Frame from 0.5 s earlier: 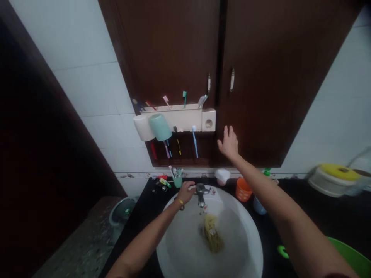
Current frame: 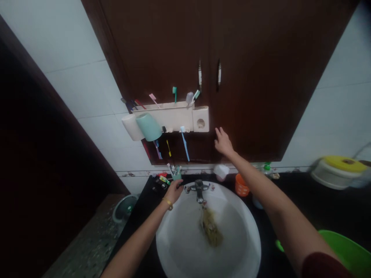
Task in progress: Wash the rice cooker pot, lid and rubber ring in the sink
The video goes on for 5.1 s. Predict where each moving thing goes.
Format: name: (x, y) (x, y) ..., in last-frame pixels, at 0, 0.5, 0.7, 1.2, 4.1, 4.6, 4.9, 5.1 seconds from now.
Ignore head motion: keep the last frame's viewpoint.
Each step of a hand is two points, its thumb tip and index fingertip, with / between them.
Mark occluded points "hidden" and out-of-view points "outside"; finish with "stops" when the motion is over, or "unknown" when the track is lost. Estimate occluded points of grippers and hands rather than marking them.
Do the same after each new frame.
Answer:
thin white wiping cloth: (212, 227) (212, 227) (212, 227) (211, 222) (209, 217) (205, 212) (212, 214) (211, 201)
yellow rag: (212, 229) (212, 229) (212, 229) (210, 223) (194, 242) stops
left hand: (182, 186)/(183, 182) (196, 176)/(197, 171) (192, 194)/(194, 191) (197, 222)/(199, 220) (212, 207)/(214, 207) (204, 210)/(207, 206) (194, 191)/(197, 182) (196, 189)/(200, 178)
right hand: (216, 141)/(215, 129) (217, 151)/(216, 144) (217, 179)/(213, 175) (211, 220)/(209, 220) (209, 201)/(205, 205) (207, 198)/(208, 208) (208, 204)/(213, 209) unknown

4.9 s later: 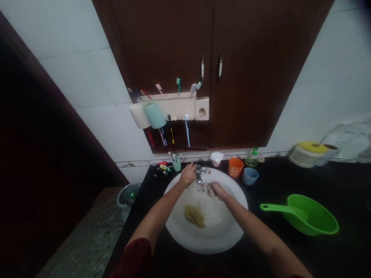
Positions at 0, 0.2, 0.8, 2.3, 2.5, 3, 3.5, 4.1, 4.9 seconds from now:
thin white wiping cloth: (210, 190) (210, 179) (207, 128) (194, 130) (203, 128) (197, 125) (202, 127) (200, 126) (203, 126)
left hand: (194, 174)/(196, 166) (195, 172)/(199, 163) (193, 156)/(194, 156) (187, 119)/(187, 123) (188, 120)/(188, 123) (187, 120)/(188, 123) (188, 120)/(188, 123) (188, 120)/(187, 123) (190, 119)/(190, 120)

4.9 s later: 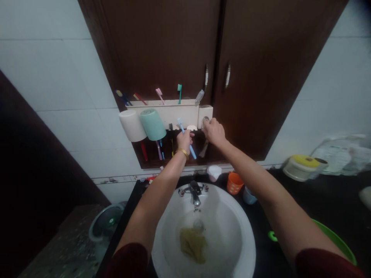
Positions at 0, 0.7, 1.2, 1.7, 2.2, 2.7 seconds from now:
thin white wiping cloth: (205, 139) (208, 144) (208, 144) (215, 161) (216, 217) (238, 266)
light blue toothbrush: (187, 140) (188, 138) (188, 136) (190, 158) (202, 242) (156, 233)
left hand: (190, 130)/(191, 132) (192, 126)/(193, 128) (191, 126)/(194, 128) (191, 148)/(194, 150) (212, 224)/(209, 229) (174, 222)/(175, 221)
right hand: (203, 128)/(204, 123) (206, 127)/(203, 125) (205, 125)/(202, 126) (218, 157)/(217, 156) (221, 214)/(219, 213) (239, 258)/(240, 257)

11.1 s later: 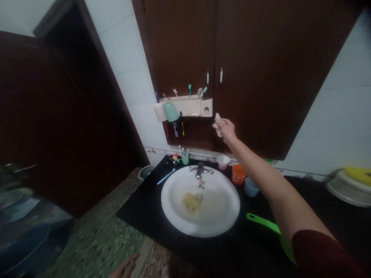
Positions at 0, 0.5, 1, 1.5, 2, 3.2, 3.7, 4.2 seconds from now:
thin white wiping cloth: (218, 125) (208, 87) (209, 95) stops
right hand: (216, 121)/(217, 120) (210, 89)/(210, 87) (209, 97)/(207, 97) (210, 98)/(205, 99) (209, 98)/(204, 101) (208, 100)/(206, 102) stops

